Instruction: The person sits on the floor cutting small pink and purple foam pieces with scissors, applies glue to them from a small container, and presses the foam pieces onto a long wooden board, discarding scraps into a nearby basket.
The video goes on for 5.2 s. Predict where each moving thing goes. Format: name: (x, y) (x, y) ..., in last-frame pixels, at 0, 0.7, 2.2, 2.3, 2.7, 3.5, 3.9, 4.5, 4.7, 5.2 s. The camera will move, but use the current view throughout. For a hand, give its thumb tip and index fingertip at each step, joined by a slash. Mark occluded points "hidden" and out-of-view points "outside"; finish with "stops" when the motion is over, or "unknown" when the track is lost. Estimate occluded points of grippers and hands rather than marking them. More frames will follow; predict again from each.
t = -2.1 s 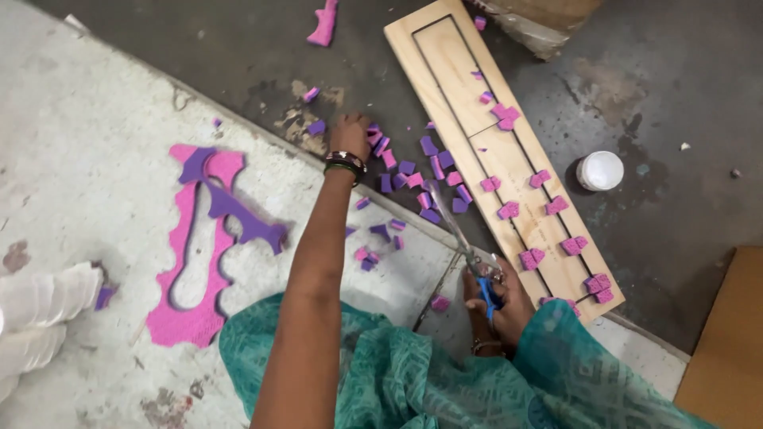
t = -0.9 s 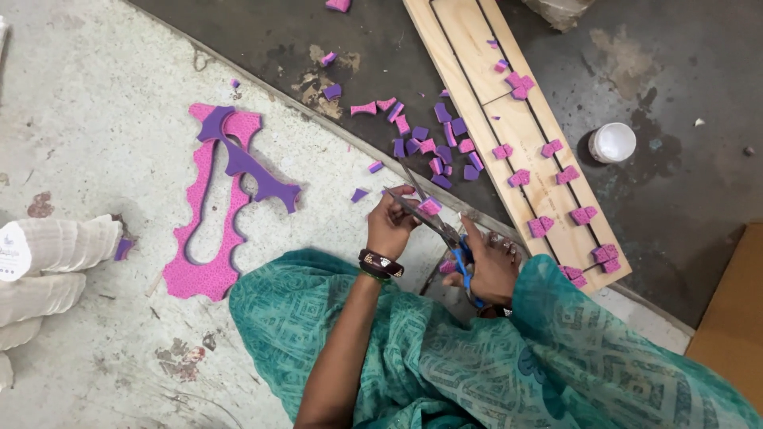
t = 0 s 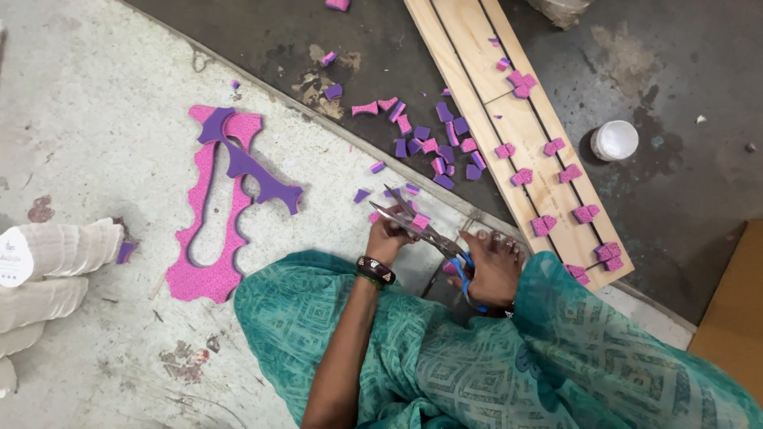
blue-handled scissors: (446, 245) (457, 247) (458, 237) (458, 238) (453, 243) (502, 230) (519, 233) (477, 238) (463, 245) (459, 249)
small pink and purple foam strip: (418, 222) (398, 235) (417, 205) (418, 208) (420, 214) hidden hidden hidden hidden hidden
purple foam block: hidden hidden hidden hidden hidden (440, 160) (428, 172) (412, 189) (417, 201) (434, 223)
left hand: (410, 237)/(405, 207) (393, 238)/(395, 226) (412, 211)/(411, 199) (413, 212)/(413, 203) (415, 225)/(411, 202) (410, 184)/(413, 172) (430, 171)/(440, 161) (409, 206)/(406, 178) (411, 215)/(405, 194) (421, 234)/(424, 221)
right hand: (451, 280)/(463, 230) (461, 279)/(476, 237) (459, 284)/(478, 218) (458, 286)/(476, 219) (452, 278)/(469, 225) (491, 266)/(524, 233) (504, 272)/(541, 245) (480, 283)/(499, 229) (470, 291)/(484, 230) (460, 297)/(478, 228)

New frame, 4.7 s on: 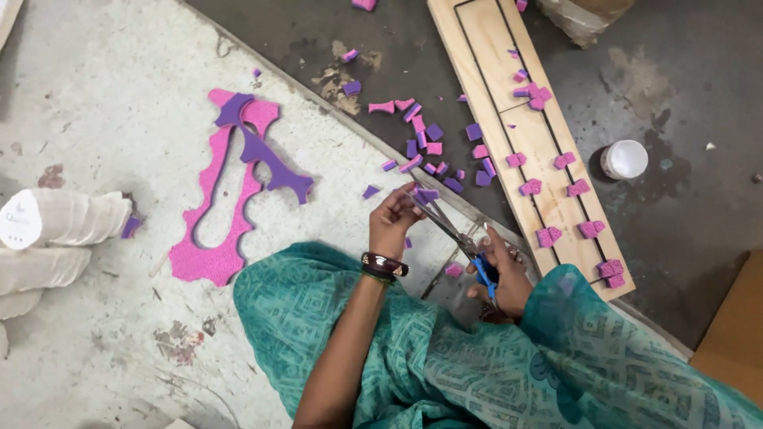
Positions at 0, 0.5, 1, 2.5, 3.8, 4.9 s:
blue-handled scissors: (466, 244) (463, 247) (456, 242) (525, 241) (464, 237) (473, 234)
purple foam block: (426, 195) (441, 218) (429, 211) hidden hidden hidden
small purple and pink foam block: (489, 167) (489, 167) (489, 167) (482, 173) (443, 203) hidden
left hand: (418, 210)/(415, 188) (427, 229)/(431, 216) (415, 224)/(416, 215) (466, 173)/(480, 166) (429, 214)/(424, 182) (375, 102)/(378, 91)
right hand: (469, 290)/(488, 231) (460, 294)/(483, 229) (457, 278)/(472, 232) (500, 276)/(543, 251) (456, 276)/(481, 225) (475, 275)/(498, 232)

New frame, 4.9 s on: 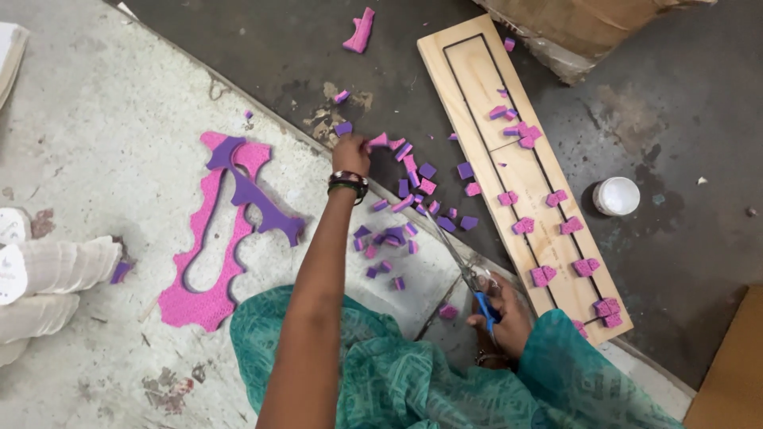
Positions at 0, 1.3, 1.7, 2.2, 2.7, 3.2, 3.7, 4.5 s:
blue-handled scissors: (469, 276) (440, 278) (452, 275) (571, 264) (477, 264) (456, 270) (449, 279) (454, 286)
bone-shaped pink foam piece: (377, 142) (406, 243) (376, 241) hidden hidden hidden hidden hidden
short pink foam strip: hidden (405, 168) (405, 168) (409, 143) (419, 192) (426, 232) (423, 249) (393, 250)
left hand: (366, 145)/(369, 134) (392, 255)/(397, 254) (373, 243)/(375, 229) (411, 139)/(411, 130) (409, 203)/(409, 179) (410, 240)/(412, 232) (409, 255)/(404, 223) (393, 251)/(394, 243)
right hand: (471, 319)/(493, 274) (439, 319)/(462, 266) (454, 311)/(477, 269) (549, 304)/(584, 279) (480, 301)/(498, 256) (454, 323)/(474, 258) (447, 322)/(468, 261) (464, 321)/(479, 281)

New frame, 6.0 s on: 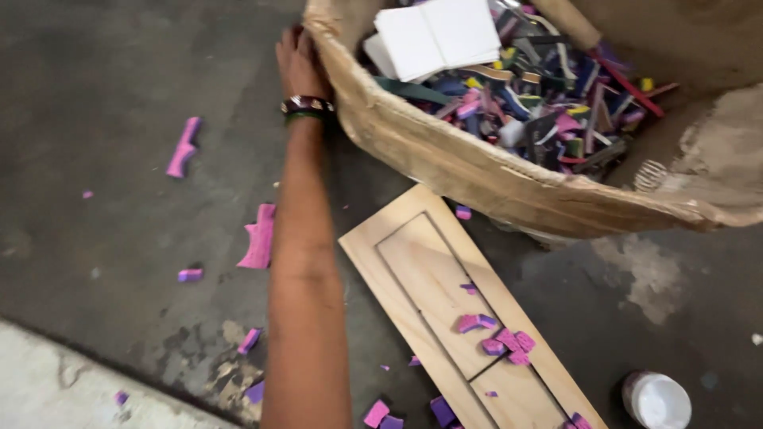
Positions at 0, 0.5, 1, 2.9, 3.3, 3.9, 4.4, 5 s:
left hand: (319, 51)/(316, 24) (296, 233)/(297, 224) (475, 237)/(461, 218) unknown

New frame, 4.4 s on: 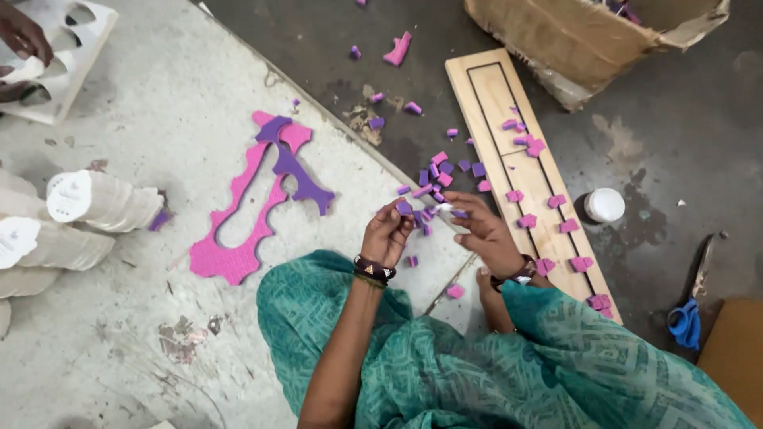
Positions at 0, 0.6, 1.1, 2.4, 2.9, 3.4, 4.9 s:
small pink and purple foam pad: (404, 209) (422, 231) (416, 236) (457, 180) (478, 157) (477, 159) (494, 150)
left hand: (396, 213)/(402, 200) (412, 233)/(420, 223) (407, 237)/(416, 228) (450, 184)/(452, 175) (471, 160)/(474, 151) (473, 158)/(478, 153) (489, 148)/(494, 141)
right hand: (461, 241)/(451, 209) (443, 261)/(427, 225) (443, 264)/(422, 242) (529, 270)/(540, 249) (550, 294)/(561, 273) (544, 299)/(552, 279) (543, 297)/(552, 278)

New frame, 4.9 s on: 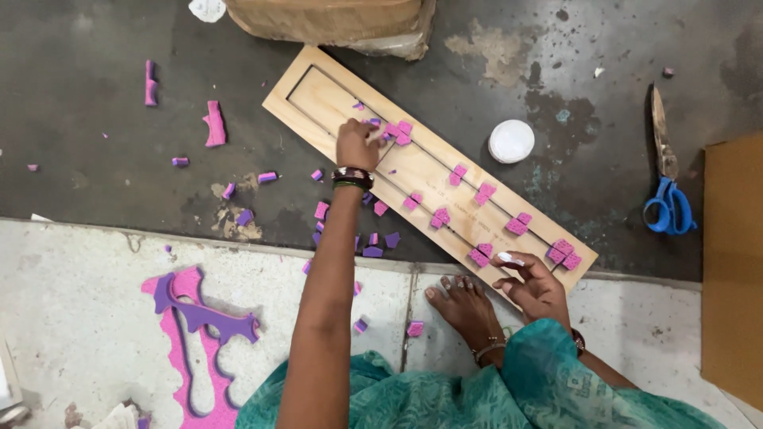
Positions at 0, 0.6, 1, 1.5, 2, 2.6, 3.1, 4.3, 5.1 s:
small pink and purple foam pad: (379, 143) (375, 160) stops
small pink and purple foam pad: hidden (367, 226) (371, 276) (375, 283) (376, 293) (381, 288) (370, 215) (378, 165) (379, 163)
left hand: (375, 140)/(375, 130) (363, 231)/(360, 216) (365, 283)/(365, 262) (370, 285)/(369, 266) (372, 295)/(373, 276) (378, 297)/(377, 274) (372, 216)/(365, 205) (368, 160)/(372, 154) (350, 157)/(352, 151)
right hand: (506, 286)/(505, 259) (456, 276)/(437, 235) (398, 328)/(355, 304) (403, 320)/(358, 318) (401, 317)/(355, 316) (406, 336)/(365, 332) (479, 281)/(466, 250) (518, 288)/(507, 257) (508, 277)/(498, 249)

